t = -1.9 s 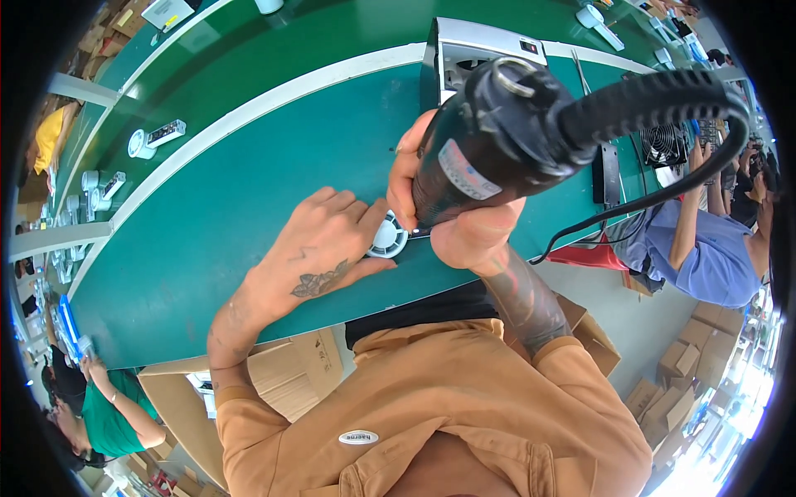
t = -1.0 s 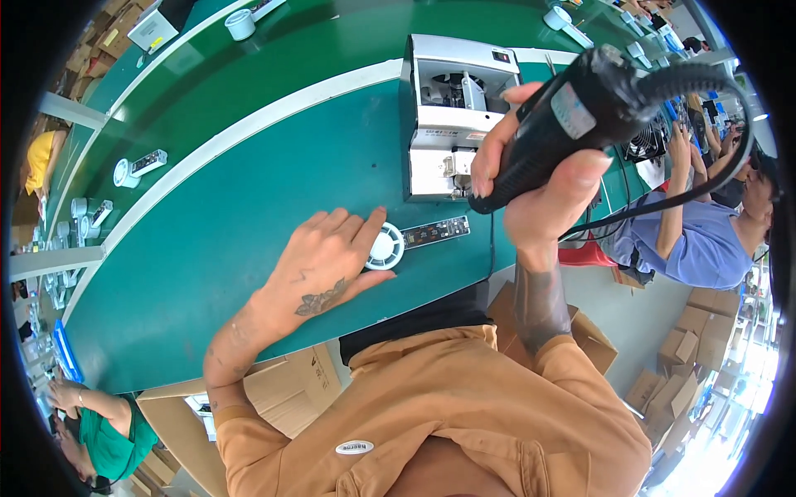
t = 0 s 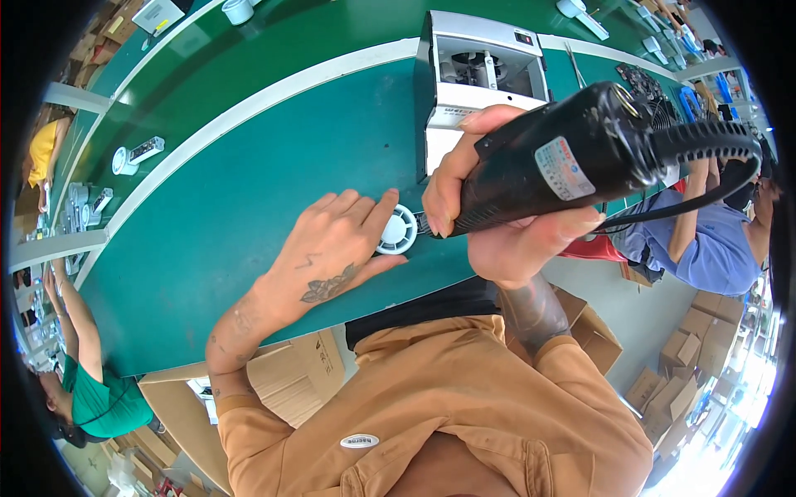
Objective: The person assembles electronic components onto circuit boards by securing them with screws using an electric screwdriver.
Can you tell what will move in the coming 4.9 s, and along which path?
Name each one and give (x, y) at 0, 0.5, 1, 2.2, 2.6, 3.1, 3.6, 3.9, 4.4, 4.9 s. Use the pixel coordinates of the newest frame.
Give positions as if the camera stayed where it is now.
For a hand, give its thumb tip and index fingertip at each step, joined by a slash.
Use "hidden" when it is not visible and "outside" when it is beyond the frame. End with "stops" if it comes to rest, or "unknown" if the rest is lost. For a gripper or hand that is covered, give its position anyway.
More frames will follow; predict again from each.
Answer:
black electric screwdriver: (547, 162) (541, 225) (597, 189) (576, 190) (670, 151) (634, 186) (612, 191) (614, 207) (667, 153) (630, 185)
white handheld fan with exposed circuit board: (408, 229) (405, 223) (290, 114) (247, 63) stops
white handheld fan with exposed circuit board: (243, 9) (243, 9) (243, 9) (230, 2) (404, 214) (419, 212) (426, 215) (430, 215) (438, 213) (446, 209)
left hand: (393, 262)/(389, 198) (392, 255)/(390, 192) (279, 149)/(264, 118) (220, 22)/outside (363, 238)/(417, 223) (398, 237)/(426, 219) (409, 236)/(434, 220) (411, 235)/(438, 220) (419, 232)/(446, 218) (425, 230)/(461, 212)
right hand: (631, 236)/(459, 108) (559, 265)/(447, 155) (646, 185)/(605, 151) (614, 180)/(579, 163) (729, 233)/(619, 57) (697, 270)/(616, 114) (660, 267)/(581, 142) (656, 298)/(581, 163) (716, 262)/(641, 65) (694, 261)/(615, 125)

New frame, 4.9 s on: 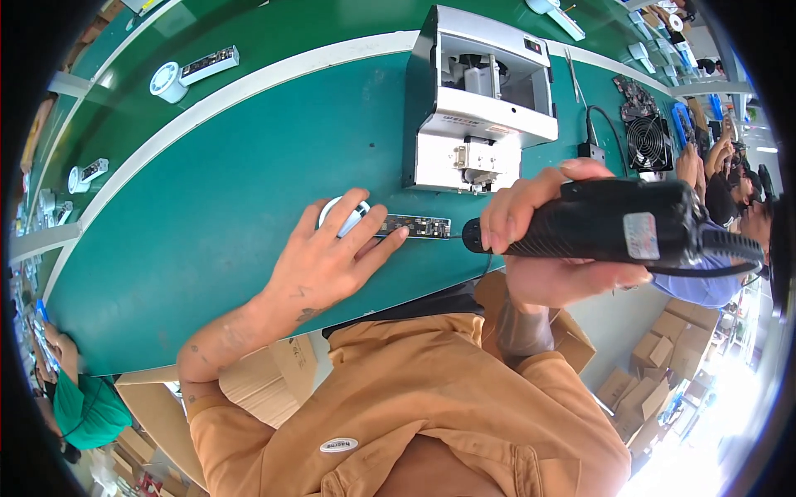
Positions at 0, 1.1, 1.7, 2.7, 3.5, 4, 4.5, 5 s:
black electric screwdriver: (585, 221) (648, 147) (598, 152) (591, 150) (663, 179) (623, 185) (626, 218) (618, 194)
white handheld fan with exposed circuit board: (388, 224) (429, 220) (419, 220) (431, 213) (460, 214) (458, 212) (453, 211) (395, 191)
left hand: (364, 246)/(401, 229) (409, 260)/(421, 190) (404, 248)/(406, 179) (417, 244)/(420, 185) (430, 244)/(437, 183) (442, 241)/(448, 179) (445, 242)/(451, 178) (381, 225)/(388, 165)
right hand: (652, 309)/(576, 150) (714, 229)/(590, 63) (672, 223)/(508, 76) (637, 222)/(502, 106) (711, 251)/(647, 102) (681, 236)/(588, 114) (646, 298)/(566, 155) (656, 196)/(625, 157)

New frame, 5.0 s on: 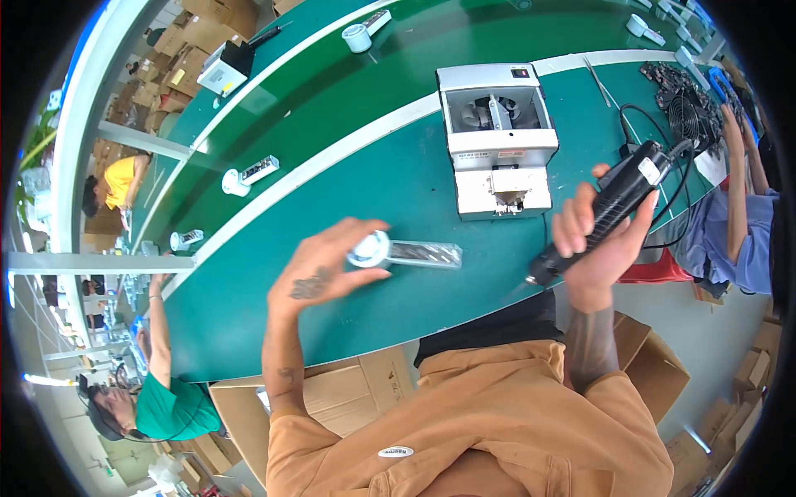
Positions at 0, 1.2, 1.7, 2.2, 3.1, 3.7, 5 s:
black electric screwdriver: (603, 211) (587, 214) (585, 205) (633, 171) (601, 172) (614, 179) (631, 185)
white handheld fan with exposed circuit board: (402, 252) (315, 122) stops
white handheld fan with exposed circuit board: (364, 31) (364, 31) (333, 50) (455, 259) (473, 252) (483, 247) (494, 241)
left hand: (385, 281)/(386, 234) (354, 51)/(350, 37) (310, 85)/(300, 68) (440, 284)/(457, 266) (462, 279)/(477, 259) (470, 275)/(484, 256) (479, 268)/(493, 251)
right hand: (658, 197)/(598, 166) (618, 202)/(578, 192) (610, 186)/(579, 180) (663, 225)/(568, 88) (616, 183)/(571, 132) (643, 196)/(589, 135) (677, 204)/(610, 130)

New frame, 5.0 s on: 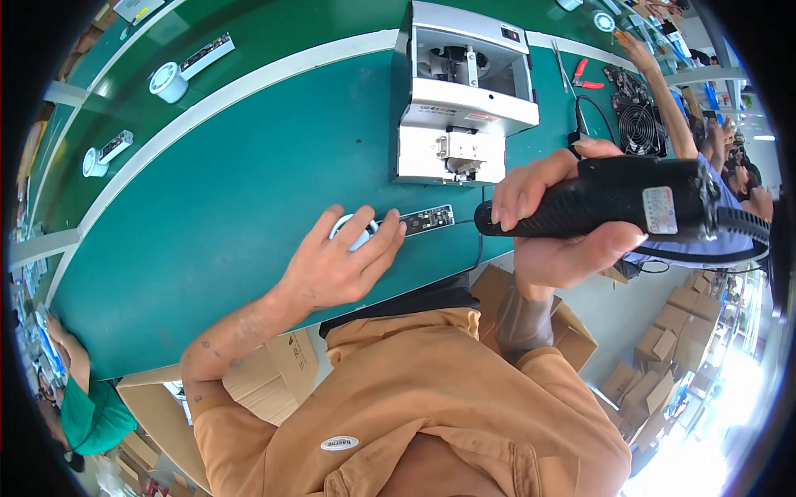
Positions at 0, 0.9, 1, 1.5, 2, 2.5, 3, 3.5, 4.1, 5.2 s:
black electric screwdriver: (597, 199) (664, 171) (669, 201) (625, 150) (671, 193) (655, 140) (637, 200) (636, 211) (673, 228) (648, 177)
white handheld fan with exposed circuit board: (398, 225) (407, 219) (408, 215) (419, 219) (429, 216) (438, 217) (444, 216) (457, 219) (466, 215) (480, 219)
left hand: (375, 248)/(392, 229) (384, 238)/(400, 219) (384, 241)/(402, 222) (396, 241)/(416, 221) (407, 239)/(424, 221) (415, 237)/(432, 220) (422, 237)/(441, 220) (436, 239)/(451, 221) (448, 235)/(462, 219) (469, 233)/(488, 177)
right hand: (654, 244)/(578, 125) (715, 284)/(678, 134) (729, 338)/(749, 182) (667, 187)/(601, 81) (706, 306)/(690, 154) (690, 167)/(634, 59) (675, 226)/(629, 126) (671, 236)/(633, 150) (709, 290)/(689, 180) (670, 216)/(597, 107)

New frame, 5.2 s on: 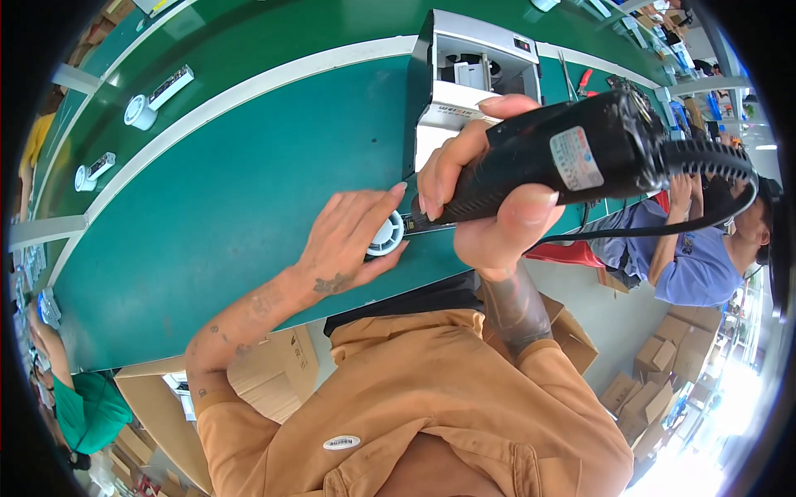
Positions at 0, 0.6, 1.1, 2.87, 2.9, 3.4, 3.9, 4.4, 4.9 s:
black electric screwdriver: (541, 159) (541, 150) (648, 225) (615, 199) (615, 199) (620, 210) (618, 206) (601, 179) (573, 187)
white handheld fan with exposed circuit board: (400, 229) (410, 228) (438, 221) (456, 220) (456, 220) (465, 218) (467, 219) (460, 208) (348, 15)
left hand: (396, 244)/(402, 186) (404, 242)/(411, 184) (413, 235)/(422, 176) (444, 236)/(461, 177) (444, 235)/(460, 177) (452, 235)/(473, 175) (459, 232)/(482, 173) (432, 221)/(449, 181) (334, 28)/(318, 0)
right hand: (549, 205)/(484, 89) (507, 193)/(478, 107) (694, 311)/(682, 181) (659, 241)/(594, 128) (661, 241)/(595, 128) (626, 260)/(576, 152) (624, 246)/(571, 151) (640, 176)/(599, 143) (601, 175)/(578, 163)

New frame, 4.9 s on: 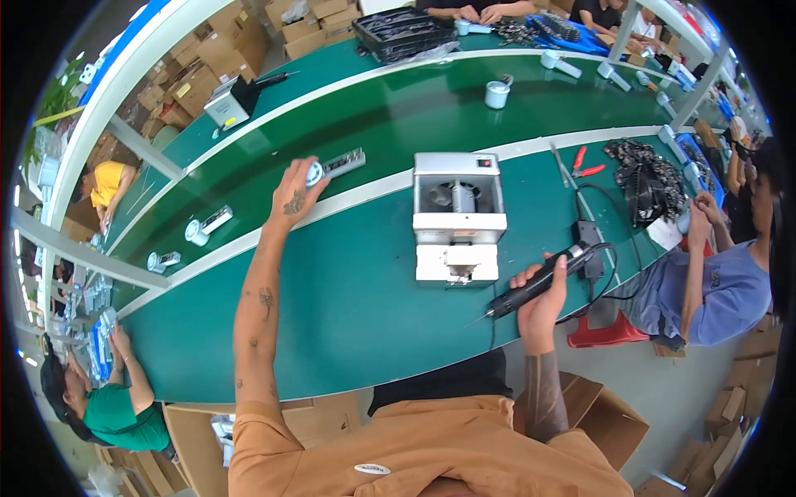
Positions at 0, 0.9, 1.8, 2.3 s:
white handheld fan with exposed circuit board: (333, 166) (303, 182) stops
left hand: (322, 180)/(309, 158) (300, 394)/(293, 394) (270, 391)/(260, 394) (277, 329)/(259, 334)
right hand: (567, 260)/(544, 255) (578, 256)/(555, 253) stops

